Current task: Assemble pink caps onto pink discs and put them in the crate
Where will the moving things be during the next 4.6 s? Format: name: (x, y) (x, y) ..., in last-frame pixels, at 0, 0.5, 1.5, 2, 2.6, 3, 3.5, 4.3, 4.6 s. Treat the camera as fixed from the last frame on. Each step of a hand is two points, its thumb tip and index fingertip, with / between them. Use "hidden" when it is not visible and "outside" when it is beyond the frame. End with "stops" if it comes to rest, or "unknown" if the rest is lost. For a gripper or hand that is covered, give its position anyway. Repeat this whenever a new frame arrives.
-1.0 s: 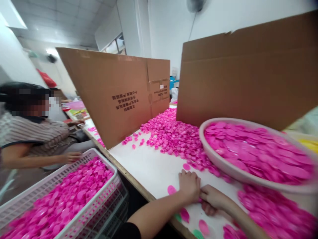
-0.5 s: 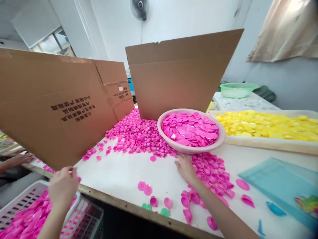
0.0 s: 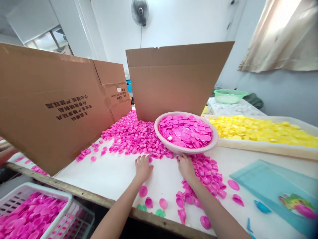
pink disc: (150, 159) (150, 165) (164, 176) (165, 177) (167, 179) (165, 178) hidden hidden hidden
pink disc: (137, 187) (137, 187) (137, 187) (137, 187) (137, 187) (137, 187) (137, 187) (150, 172) (164, 174)
left hand: (151, 165)/(150, 156) (148, 166)/(150, 164) (160, 170)/(162, 170) (162, 164)/(162, 164) (163, 163)/(164, 159) (164, 162)/(164, 166) (87, 172)/(85, 169) (146, 169)/(148, 172) (159, 168)/(160, 167)
right hand: (181, 160)/(179, 161) (169, 175)/(163, 169) (166, 172)/(165, 169) (163, 173)/(164, 173) (164, 175)/(166, 175) (160, 174)/(164, 176) (169, 165)/(167, 154) (165, 175)/(161, 173) (164, 167)/(163, 165)

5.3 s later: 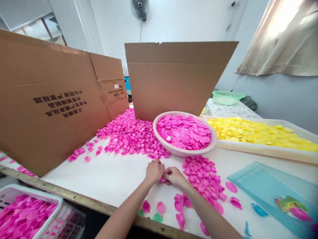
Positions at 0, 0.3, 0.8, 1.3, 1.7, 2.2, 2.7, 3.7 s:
pink disc: (163, 179) (164, 182) (165, 183) (159, 174) (153, 183) hidden hidden hidden
pink disc: (142, 194) (142, 194) (142, 194) (142, 194) (142, 194) (142, 194) (148, 185) (163, 183)
left hand: (162, 165)/(161, 165) (164, 166)/(163, 166) (164, 165)/(163, 166) (155, 166)/(157, 174) (149, 174)/(150, 183) (99, 183)/(97, 176) (149, 183)/(151, 185) (160, 175)/(160, 178)
right hand: (162, 175)/(164, 176) (163, 180)/(165, 176) (164, 180)/(165, 179) (157, 177)/(155, 167) (154, 185)/(151, 177) (189, 169)/(185, 167) (166, 172)/(163, 174) (163, 178)/(164, 180)

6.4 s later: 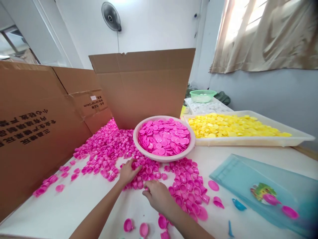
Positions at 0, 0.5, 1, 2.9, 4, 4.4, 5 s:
handful of pink caps: (135, 174) (131, 181) stops
handful of pink discs: hidden hidden hidden (97, 187) (90, 204) stops
pink disc: hidden hidden hidden hidden hidden (105, 205) (123, 207)
left hand: (140, 165)/(136, 160) (176, 150)/(169, 139) unknown
right hand: (145, 191)/(144, 190) (156, 175)/(152, 173) (159, 170)/(157, 168) (154, 172)/(155, 172) (143, 192)/(142, 189) (124, 218)/(118, 215) (128, 202)/(127, 195)

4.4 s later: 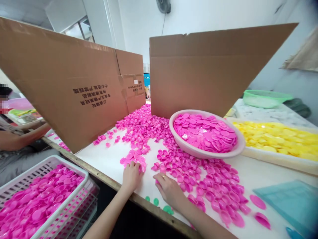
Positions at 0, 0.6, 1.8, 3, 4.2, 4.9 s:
pink disc: (141, 169) (160, 175) (166, 191) hidden hidden hidden
pink disc: hidden hidden (135, 178) (135, 178) (156, 182) (158, 186)
pink cap: hidden hidden hidden (165, 167) (156, 177) hidden
left hand: (142, 170)/(139, 166) (159, 174)/(158, 170) (166, 185)/(164, 172) (111, 172)/(111, 170) (155, 177)/(154, 177) (156, 166)/(156, 165)
right hand: (159, 184)/(154, 179) (165, 173)/(162, 168) (166, 189)/(168, 189) (166, 165)/(163, 165) (156, 177)/(157, 178) (156, 182)/(157, 180)

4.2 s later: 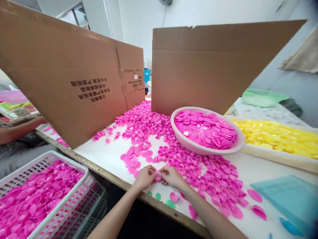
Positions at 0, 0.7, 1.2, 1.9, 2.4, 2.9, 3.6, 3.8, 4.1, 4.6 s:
pink disc: hidden hidden hidden (136, 175) (138, 174) (160, 176) (162, 179) (163, 176) (161, 176) hidden
pink cap: hidden hidden hidden (168, 167) (159, 176) (161, 171) hidden hidden hidden hidden
left hand: (157, 172)/(156, 172) (157, 162)/(157, 161) (157, 163)/(156, 168) (131, 162)/(128, 160) (138, 160)/(139, 162) (158, 169)/(157, 172) (161, 162)/(161, 163) (161, 161)/(161, 163) (161, 159)/(161, 162) (108, 161)/(107, 159)
right hand: (158, 172)/(158, 173) (158, 177)/(159, 175) (153, 176)/(154, 175) (172, 159)/(169, 156) (157, 173)/(156, 166) (161, 171)/(160, 170) (163, 175)/(163, 173) (162, 171)/(163, 171) (160, 169)/(160, 170) (168, 165)/(165, 160)

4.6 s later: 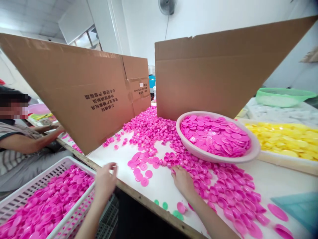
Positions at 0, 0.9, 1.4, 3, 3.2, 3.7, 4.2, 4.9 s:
pink disc: (149, 174) (170, 176) (171, 181) hidden hidden hidden hidden hidden
pink cap: (173, 171) (172, 171) (171, 178) hidden hidden hidden hidden hidden
pink disc: hidden hidden hidden hidden hidden hidden (156, 171) (165, 181)
pink cap: hidden hidden hidden (184, 174) (183, 174) (167, 179) (163, 179) (166, 177)
left hand: (116, 168)/(115, 166) (169, 169)/(170, 168) (168, 173)/(169, 175) (96, 167)/(89, 165) (143, 168)/(142, 163) (148, 166)/(150, 167) (153, 168)/(155, 165) (162, 168)/(163, 171)
right hand: (174, 173)/(171, 168) (170, 170)/(170, 170) (171, 176)/(171, 178) (188, 179)/(184, 171) (185, 176)/(183, 174) (168, 181)/(164, 173) (166, 176)/(165, 170) (165, 176)/(167, 177)

